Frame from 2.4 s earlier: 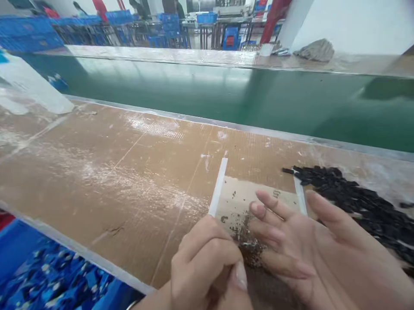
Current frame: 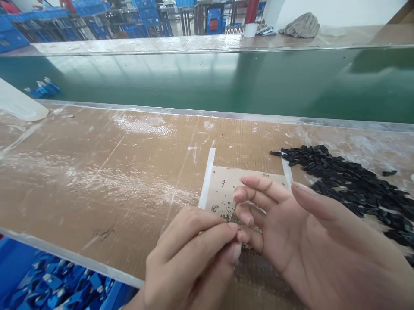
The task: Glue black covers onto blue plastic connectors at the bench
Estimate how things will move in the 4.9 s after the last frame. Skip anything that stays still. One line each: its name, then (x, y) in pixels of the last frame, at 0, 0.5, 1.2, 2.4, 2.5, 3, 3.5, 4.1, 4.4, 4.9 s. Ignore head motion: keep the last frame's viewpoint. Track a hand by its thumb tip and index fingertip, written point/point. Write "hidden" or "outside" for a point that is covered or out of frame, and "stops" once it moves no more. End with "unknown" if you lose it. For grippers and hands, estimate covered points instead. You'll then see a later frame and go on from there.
left hand: (222, 239)/(244, 240) (211, 225)/(227, 230) (208, 233)/(222, 250) (210, 235)/(226, 240) (210, 233)/(226, 237) (211, 234)/(228, 245) (215, 235)/(223, 258) (214, 236)/(219, 259) (216, 239)/(228, 250) (243, 263)/(262, 255)
right hand: (291, 178)/(246, 179) (286, 182)/(251, 182) (279, 180)/(242, 184) (291, 180)/(243, 183) (285, 178)/(243, 182) (288, 209)/(248, 188) (286, 185)/(242, 186) (278, 188)/(242, 189) (291, 189)/(249, 191) (278, 198)/(243, 192)

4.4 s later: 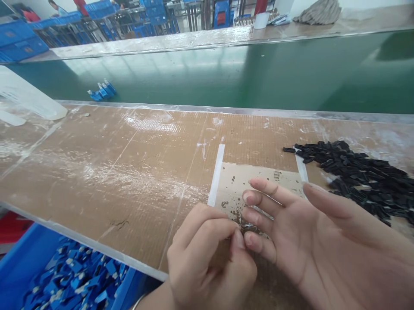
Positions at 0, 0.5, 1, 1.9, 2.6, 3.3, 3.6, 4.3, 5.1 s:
left hand: (228, 232)/(241, 243) (257, 256)/(279, 250) (261, 252)/(279, 257) (232, 232)/(247, 222) (222, 221)/(236, 233) (206, 215)/(218, 229) (226, 236)/(243, 214) (223, 223)/(244, 223) (224, 221)/(241, 220)
right hand: (312, 182)/(264, 185) (297, 192)/(256, 186) (296, 199)/(254, 190) (308, 195)/(260, 183) (305, 203)/(267, 185) (332, 191)/(274, 176) (329, 182)/(274, 172) (330, 190)/(277, 167) (325, 197)/(273, 171)

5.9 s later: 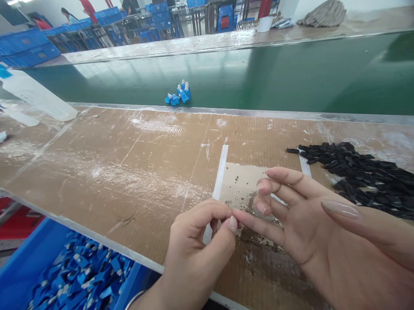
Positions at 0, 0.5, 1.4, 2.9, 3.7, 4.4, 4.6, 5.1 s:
bunch of blue plastic connectors: (179, 95) (179, 95) (179, 95) (203, 120) (177, 163) (182, 171) stops
blue plastic connector: hidden hidden hidden hidden (208, 181) (246, 226) (239, 222) (253, 223)
small black cover: hidden hidden hidden hidden hidden (298, 187) (285, 207) (290, 213)
left hand: (230, 217)/(240, 235) (225, 218)/(235, 242) (188, 184)/(185, 207) (206, 119)/(210, 118) (202, 185)/(212, 183) (246, 216)/(250, 215) (238, 210)/(251, 218) (247, 210)/(265, 215)
right hand: (324, 196)/(275, 172) (319, 205)/(270, 179) (373, 167)/(311, 157) (304, 152)/(288, 156) (298, 169)/(296, 178) (303, 190)/(288, 184) (300, 214)/(277, 201) (305, 222)/(283, 199)

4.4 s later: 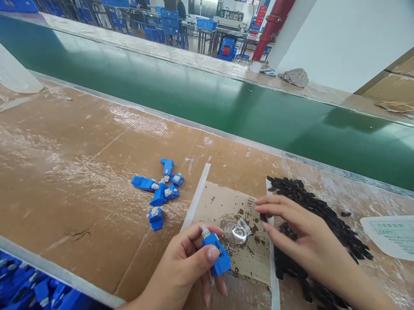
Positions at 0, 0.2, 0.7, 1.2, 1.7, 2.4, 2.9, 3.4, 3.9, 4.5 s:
blue plastic connector: (215, 253) (210, 248) (223, 249) (221, 251) (223, 252) stops
small black cover: (263, 217) (251, 235) (255, 243) (246, 235) (241, 235) stops
left hand: (218, 244)/(220, 239) (212, 237)/(221, 243) (219, 237)/(234, 240) (221, 237)/(234, 240) (224, 238)/(233, 249) (223, 239)/(233, 250) (223, 241)/(234, 245) stops
right hand: (267, 220)/(256, 213) (262, 243)/(246, 229) (265, 252)/(251, 229) (254, 240)/(242, 225) (258, 243)/(248, 233) (254, 244)/(249, 240) (252, 241)/(248, 237) (256, 246)/(247, 239) (254, 240)/(246, 231) (253, 240)/(249, 234)

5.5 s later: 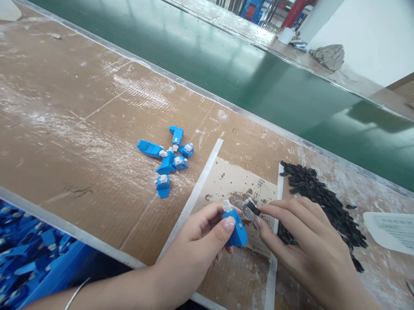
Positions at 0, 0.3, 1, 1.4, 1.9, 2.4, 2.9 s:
blue plastic connector: (234, 226) (235, 226) (242, 231) (241, 229) (241, 230) (241, 229) (239, 236)
small black cover: (254, 208) (257, 210) (267, 219) (268, 215) (259, 209) (257, 208) (276, 202)
left hand: (240, 215)/(244, 229) (242, 216)/(242, 229) (249, 231)/(247, 218) (249, 231)/(247, 218) (249, 232)/(248, 222) (248, 230)/(246, 220) (244, 240)/(244, 223)
right hand: (263, 216)/(260, 213) (266, 216)/(264, 216) (276, 226)/(273, 226) (275, 224)/(274, 223) (266, 216)/(264, 213) (265, 214)/(265, 213) (280, 209)/(277, 211)

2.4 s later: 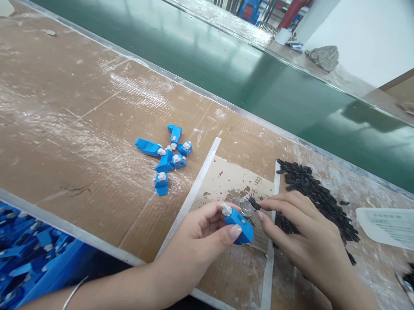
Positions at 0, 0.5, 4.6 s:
blue plastic connector: (239, 225) (236, 231) (214, 229)
small black cover: (254, 204) (273, 199) (259, 163)
left hand: (245, 225)/(243, 216) (241, 235)/(241, 219) unknown
right hand: (262, 210)/(262, 209) (276, 205)/(274, 207) (275, 190)/(266, 184)

